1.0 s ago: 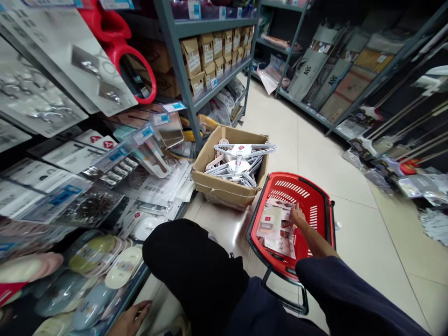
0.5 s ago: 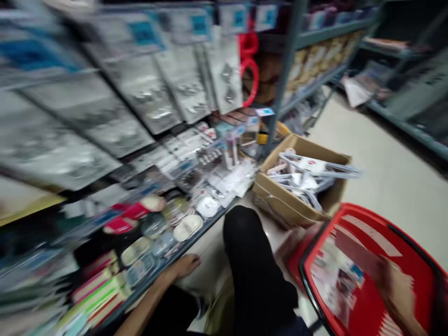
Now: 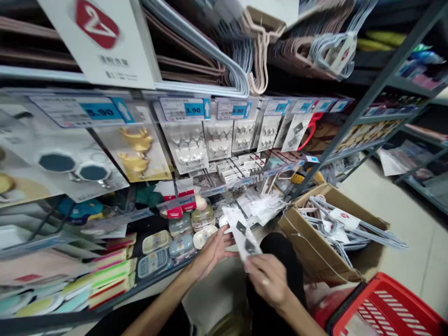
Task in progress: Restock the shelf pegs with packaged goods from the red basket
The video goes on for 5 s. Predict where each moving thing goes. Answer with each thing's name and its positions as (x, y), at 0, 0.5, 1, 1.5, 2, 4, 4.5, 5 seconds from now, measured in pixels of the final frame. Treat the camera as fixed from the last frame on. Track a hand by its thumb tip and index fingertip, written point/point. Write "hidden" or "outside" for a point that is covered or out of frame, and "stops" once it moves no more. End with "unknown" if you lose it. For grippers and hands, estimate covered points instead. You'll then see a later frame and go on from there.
white card with two black diamond hooks: (242, 238) (220, 217) (224, 226) (224, 226) (230, 221) (297, 137) (300, 137) (296, 135)
left hand: (224, 231)/(237, 226) (209, 218)/(208, 209) (212, 221)/(213, 214) (212, 222)/(214, 215) (216, 227)/(220, 222) unknown
right hand: (255, 272)/(247, 270) (235, 200)/(236, 196) (232, 206)/(233, 214) (233, 207)/(233, 216) (233, 203)/(230, 204) (283, 137)/(305, 127) (309, 125)/(316, 124) (329, 110)/(323, 118)

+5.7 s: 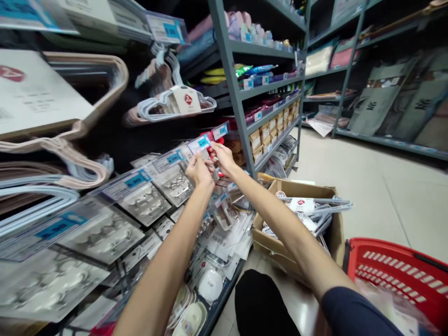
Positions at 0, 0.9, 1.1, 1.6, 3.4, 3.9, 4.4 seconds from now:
white pouch with pale green item: hidden (381, 332) (384, 323) outside outside outside outside
left hand: (197, 149)/(203, 154) outside outside outside/(178, 334) outside outside unknown
right hand: (209, 139)/(211, 146) (388, 330)/outside outside outside outside outside outside

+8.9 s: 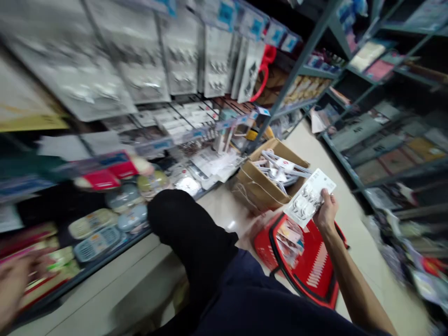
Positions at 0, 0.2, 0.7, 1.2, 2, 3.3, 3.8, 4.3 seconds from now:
white card of small silver hooks: (309, 198) (173, 215) (69, 256) (98, 236) (88, 86) (74, 51) (64, 36) (32, 9)
right hand: (325, 192)/(321, 191) (203, 188)/(204, 190) (87, 221)/(92, 227) (121, 206)/(123, 215) (97, 36)/(104, 62) (97, 26)/(110, 44) (104, 13)/(110, 26) outside/(108, 20)

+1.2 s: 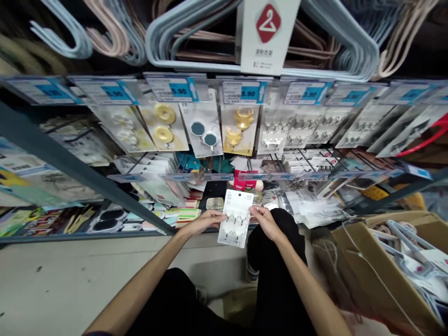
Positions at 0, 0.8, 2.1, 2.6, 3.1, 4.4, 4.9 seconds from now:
white card of small silver hooks: (235, 218) (274, 152) (271, 139) (274, 137) (278, 134) hidden hidden
left hand: (227, 217)/(229, 223) (275, 132)/(266, 129) (276, 126)/(278, 113) (283, 124)/(279, 113) (289, 97)/(282, 107) unknown
right hand: (251, 208)/(245, 213) (302, 123)/(292, 131) (298, 115)/(295, 121) (310, 112)/(305, 115) (324, 102)/(312, 116) unknown

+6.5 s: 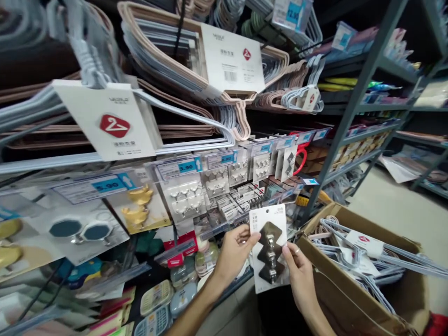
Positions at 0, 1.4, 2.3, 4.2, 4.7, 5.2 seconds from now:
white card with three olive diamond hooks: (270, 248) (302, 168) (287, 164) (289, 169) stops
card with yellow flower hooks: hidden hidden hidden hidden outside (277, 277)
left hand: (263, 235)/(264, 232) (301, 163)/(294, 166) (284, 174)/(282, 178) outside (229, 334)/(229, 332) (222, 271)/(232, 275)
right hand: (283, 249)/(279, 246) (310, 164)/(306, 162) (295, 178)/(292, 175) unknown

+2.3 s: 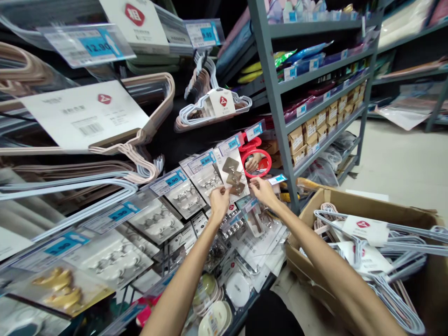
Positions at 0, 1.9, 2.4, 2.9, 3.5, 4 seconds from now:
left hand: (232, 187)/(233, 191) outside outside outside/(189, 332) outside outside

